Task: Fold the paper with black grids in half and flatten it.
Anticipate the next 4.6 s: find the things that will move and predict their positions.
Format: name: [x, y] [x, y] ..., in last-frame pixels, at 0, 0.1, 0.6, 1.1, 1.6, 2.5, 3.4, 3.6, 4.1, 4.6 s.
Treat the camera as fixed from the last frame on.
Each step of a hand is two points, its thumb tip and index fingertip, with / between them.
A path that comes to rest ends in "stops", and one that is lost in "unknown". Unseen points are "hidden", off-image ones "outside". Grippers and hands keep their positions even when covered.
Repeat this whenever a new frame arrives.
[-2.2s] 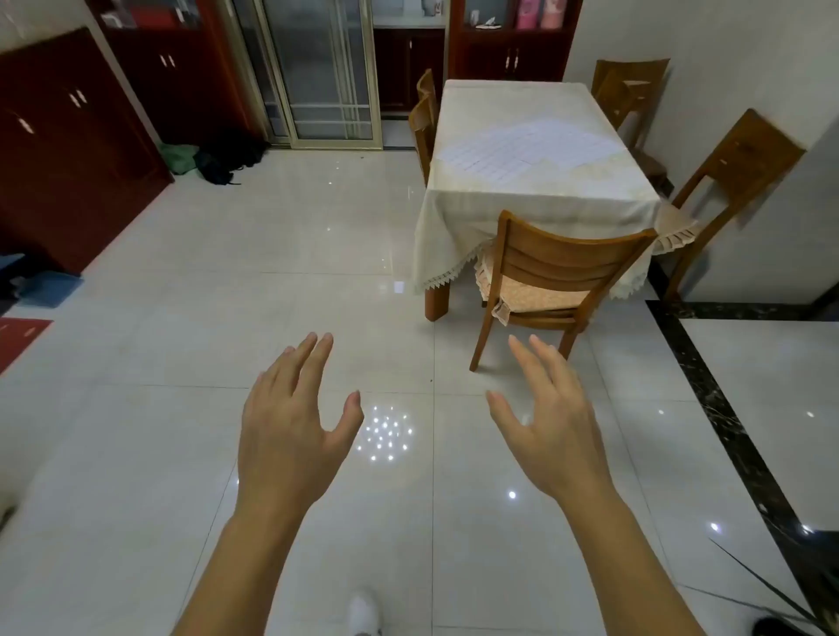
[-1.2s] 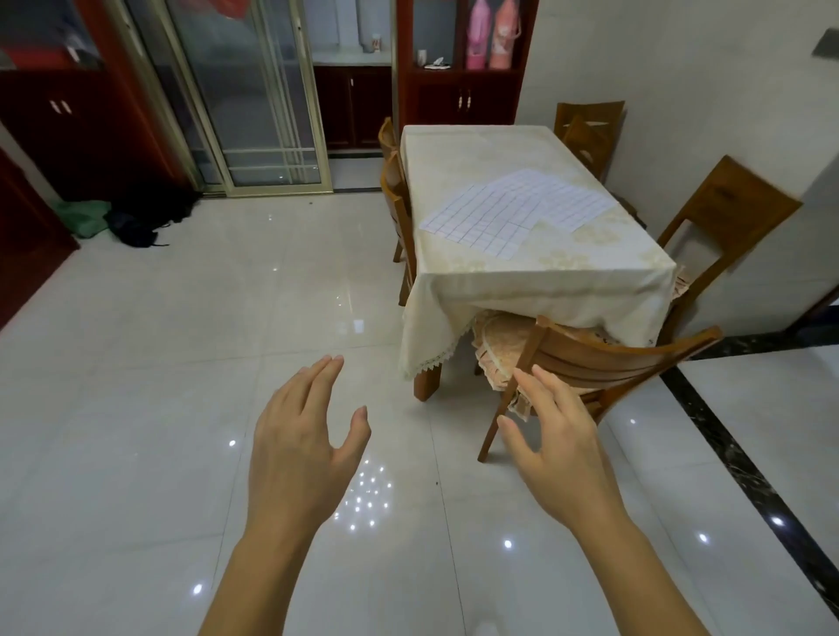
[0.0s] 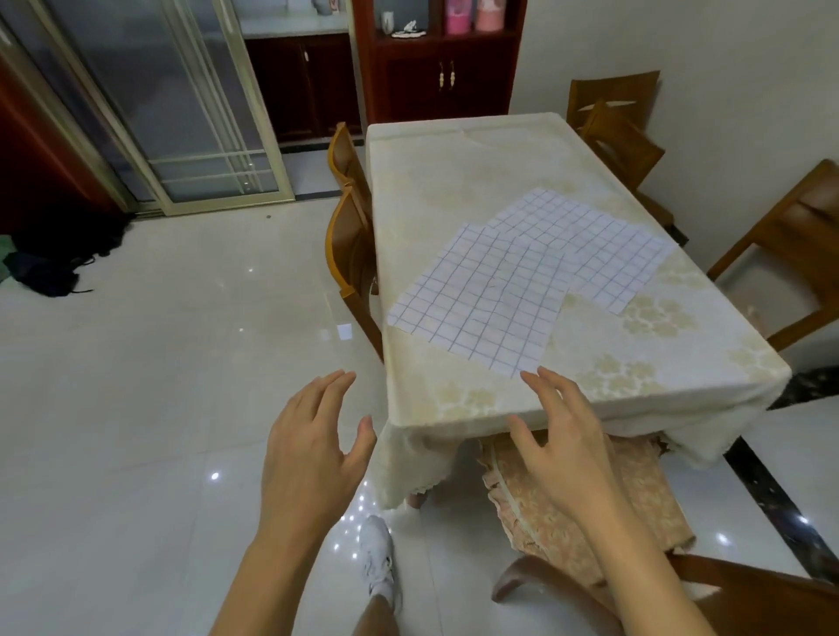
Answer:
white paper with black grid: [482, 296] [482, 296] [482, 296] [482, 296] [482, 296] [478, 299] [465, 283] [468, 279] [478, 272] [489, 277]
left hand: [367, 422]/[350, 380] [373, 386]/[359, 348] [363, 254]/[360, 238] [402, 253]/[393, 242] [418, 278]/[405, 276] [416, 275]/[408, 280] [403, 266]/[399, 262] [404, 261]/[401, 256] [437, 254]/[432, 250] [491, 304]/[489, 300]
right hand: [515, 418]/[522, 376] [506, 385]/[514, 351] [471, 270]/[482, 250] [493, 233]/[495, 218] [467, 252]/[455, 243] [441, 255]/[442, 251] [440, 232]/[441, 233] [450, 225]/[451, 226] [487, 226]/[487, 225] [539, 273]/[535, 267]

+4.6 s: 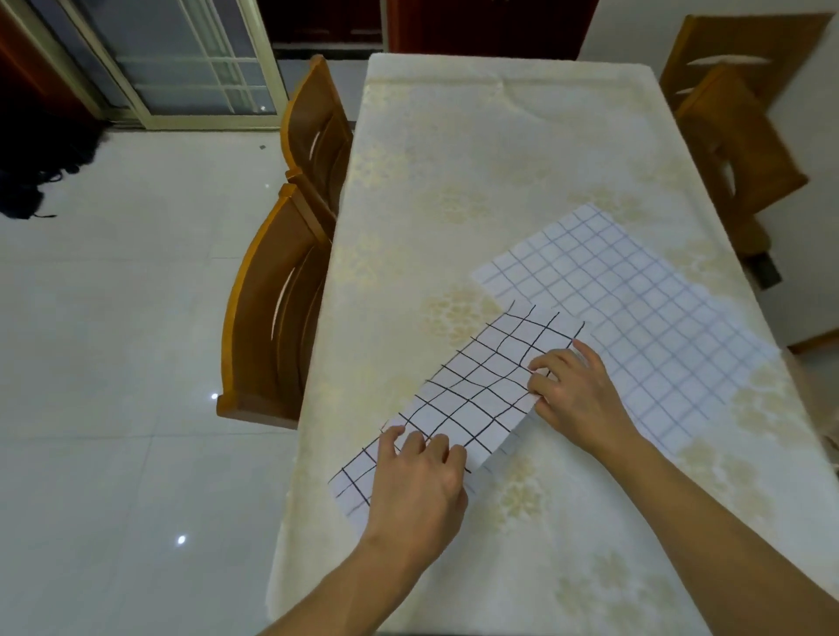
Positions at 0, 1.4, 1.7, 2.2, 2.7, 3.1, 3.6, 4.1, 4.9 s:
white paper with black grid: [461, 400] [441, 439] [429, 437] [438, 415] [448, 393] stops
left hand: [439, 491]/[437, 485] [370, 441]/[358, 438] [356, 429]/[347, 424] [360, 385]/[361, 365] [418, 369]/[416, 332] [398, 394]/[396, 354] [398, 418]/[391, 373] [399, 411]/[396, 368] [427, 392]/[444, 368]
right hand: [546, 399]/[541, 393] [480, 367]/[454, 352] [467, 358]/[460, 349] [516, 363]/[496, 351] [491, 366]/[503, 344] [510, 400]/[529, 366] [534, 399]/[554, 366] [517, 406]/[540, 370] [555, 442]/[583, 428]

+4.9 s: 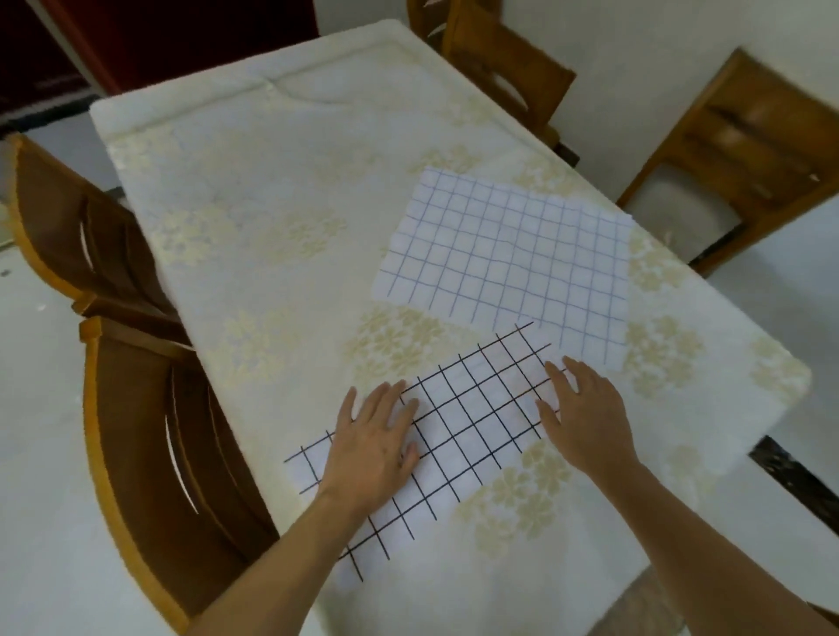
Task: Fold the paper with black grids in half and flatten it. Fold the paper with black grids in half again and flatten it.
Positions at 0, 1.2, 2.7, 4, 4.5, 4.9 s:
white paper with black grid: [439, 430] [489, 412] [412, 463] [392, 484] stops
left hand: [413, 445]/[411, 408] [553, 354]/[564, 343] [343, 495]/[353, 500] [422, 454]/[415, 396] [422, 458]/[410, 404] [413, 447]/[391, 393]
right hand: [545, 405]/[555, 374] [578, 389]/[589, 385] [394, 547]/[389, 543] [433, 471]/[464, 425] [437, 455]/[451, 415] [418, 439]/[438, 388]

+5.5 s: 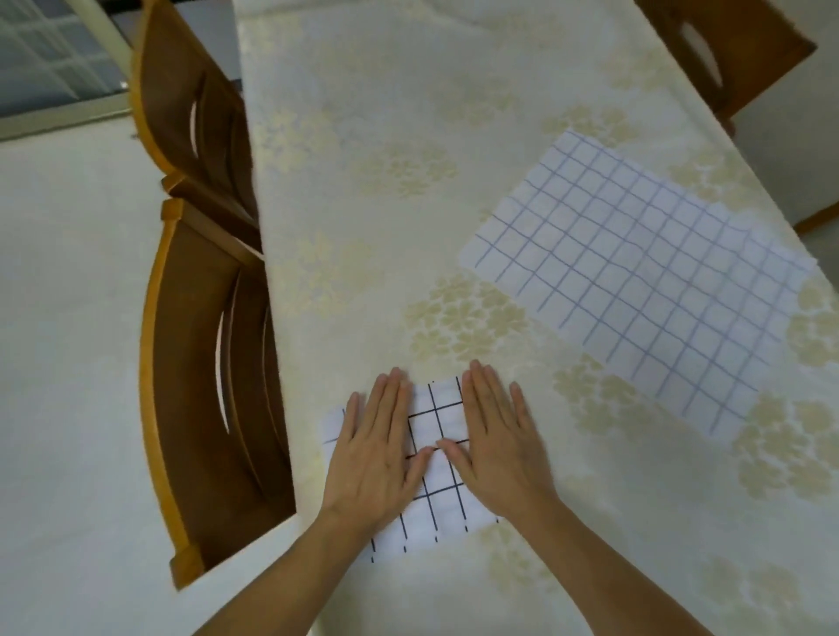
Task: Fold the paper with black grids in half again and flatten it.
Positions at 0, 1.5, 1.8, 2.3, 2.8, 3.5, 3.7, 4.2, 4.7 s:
white paper with black grid: [422, 466] [422, 466] [410, 470] [412, 467] [482, 445] [587, 438] [517, 504] [524, 508] [504, 486]
left hand: [428, 445]/[401, 386] [476, 427]/[502, 416] [486, 416]/[509, 413] [496, 419]/[499, 418] [521, 376]/[550, 376] [510, 458]/[529, 465] [444, 565]/[459, 567] [500, 500]/[513, 475] [506, 504]/[517, 447]
right hand: [443, 435]/[473, 377] [516, 484]/[528, 455] [503, 482]/[519, 469] [511, 468]/[518, 469] [570, 444]/[569, 435] [588, 526]/[583, 513] [525, 614]/[516, 601] [573, 545]/[566, 541] [533, 504]/[552, 469]

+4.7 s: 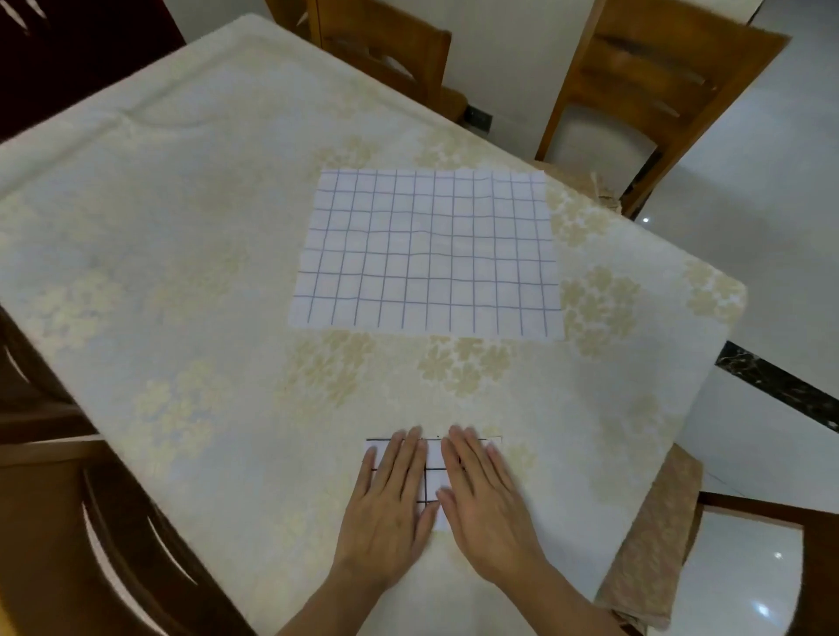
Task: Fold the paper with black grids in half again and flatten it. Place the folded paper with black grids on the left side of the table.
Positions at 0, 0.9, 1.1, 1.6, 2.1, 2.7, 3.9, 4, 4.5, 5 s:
white paper with black grid: [433, 483] [433, 483] [433, 483] [433, 483] [434, 481] [435, 480] [427, 573] [431, 597] outside outside
left hand: [432, 498]/[416, 446] [412, 495]/[396, 443] [401, 496]/[374, 444] [374, 487]/[353, 449] [366, 483]/[363, 487] [373, 481]/[371, 487] [292, 604]/[319, 628] outside outside unknown
right hand: [448, 484]/[451, 444] [442, 496]/[467, 439] [457, 497]/[487, 440] [504, 486]/[518, 448] [494, 473]/[509, 490] [499, 473]/[501, 489] [513, 541]/[543, 502] [522, 561]/[536, 525] outside outside

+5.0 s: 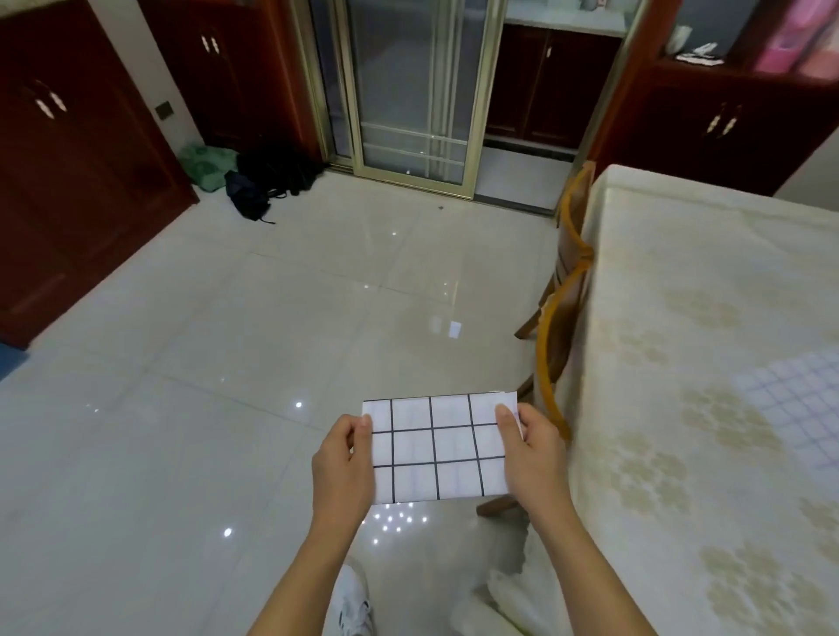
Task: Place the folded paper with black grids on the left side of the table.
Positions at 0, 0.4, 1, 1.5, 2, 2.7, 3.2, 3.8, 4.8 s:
white paper with black grid: [442, 446] [345, 371] [377, 256] [415, 176] [432, 126] [496, 107] [594, 109] [646, 151] [645, 205]
left hand: [364, 418]/[364, 454] [278, 340]/[278, 363] [326, 229]/[328, 246] [375, 152]/[376, 167] [404, 107]/[402, 119] [477, 82]/[470, 95] [585, 84]/[576, 93] [651, 133]/[645, 135] [656, 188]/[653, 184]
right hand: [502, 407]/[499, 433] [401, 341]/[402, 369] [421, 232]/[416, 249] [454, 157]/[448, 169] [467, 116]/[462, 116] [527, 99]/[523, 114] [627, 109]/[620, 113] [670, 159]/[665, 157] [659, 219]/[654, 220]

